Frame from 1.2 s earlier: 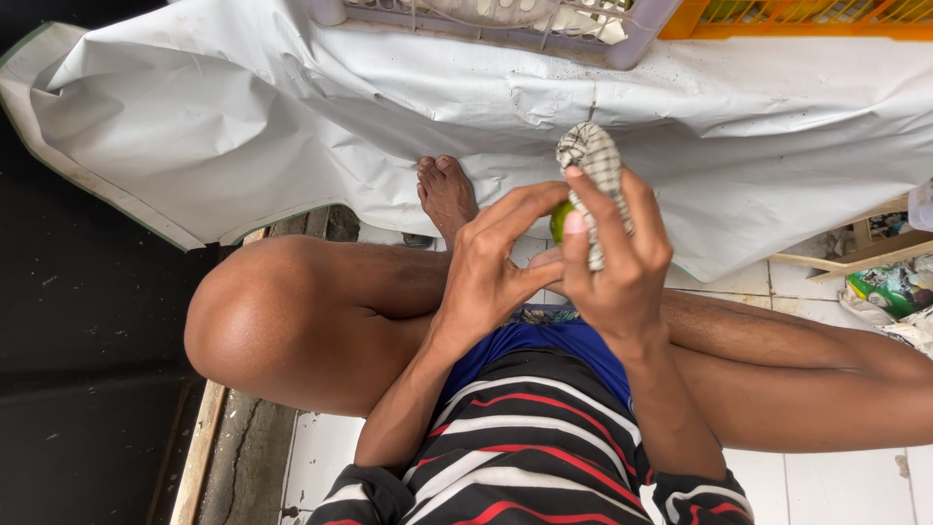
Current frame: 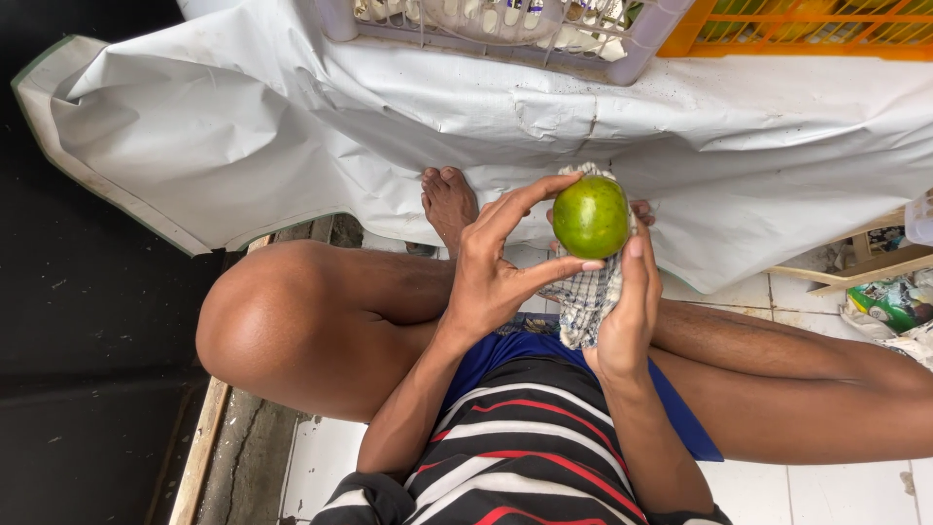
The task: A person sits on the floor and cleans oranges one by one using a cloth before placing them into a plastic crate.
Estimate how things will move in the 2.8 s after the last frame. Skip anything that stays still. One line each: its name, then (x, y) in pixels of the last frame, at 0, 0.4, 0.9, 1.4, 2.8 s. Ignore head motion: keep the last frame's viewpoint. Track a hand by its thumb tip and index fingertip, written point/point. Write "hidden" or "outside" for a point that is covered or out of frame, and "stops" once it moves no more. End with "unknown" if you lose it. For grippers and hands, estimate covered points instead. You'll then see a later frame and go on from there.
green orange: (592, 217) (587, 216) (606, 232) (733, 153) outside
white checkered cloth: (588, 295) (640, 285) (670, 266) (828, 200) outside
left hand: (597, 263)/(575, 171) (596, 258)/(573, 174) (597, 284)/(586, 199) (606, 251)/(585, 154) outside
right hand: (633, 244)/(603, 198) (604, 268)/(638, 222) (599, 286)/(623, 188) (705, 231)/(783, 83) outside

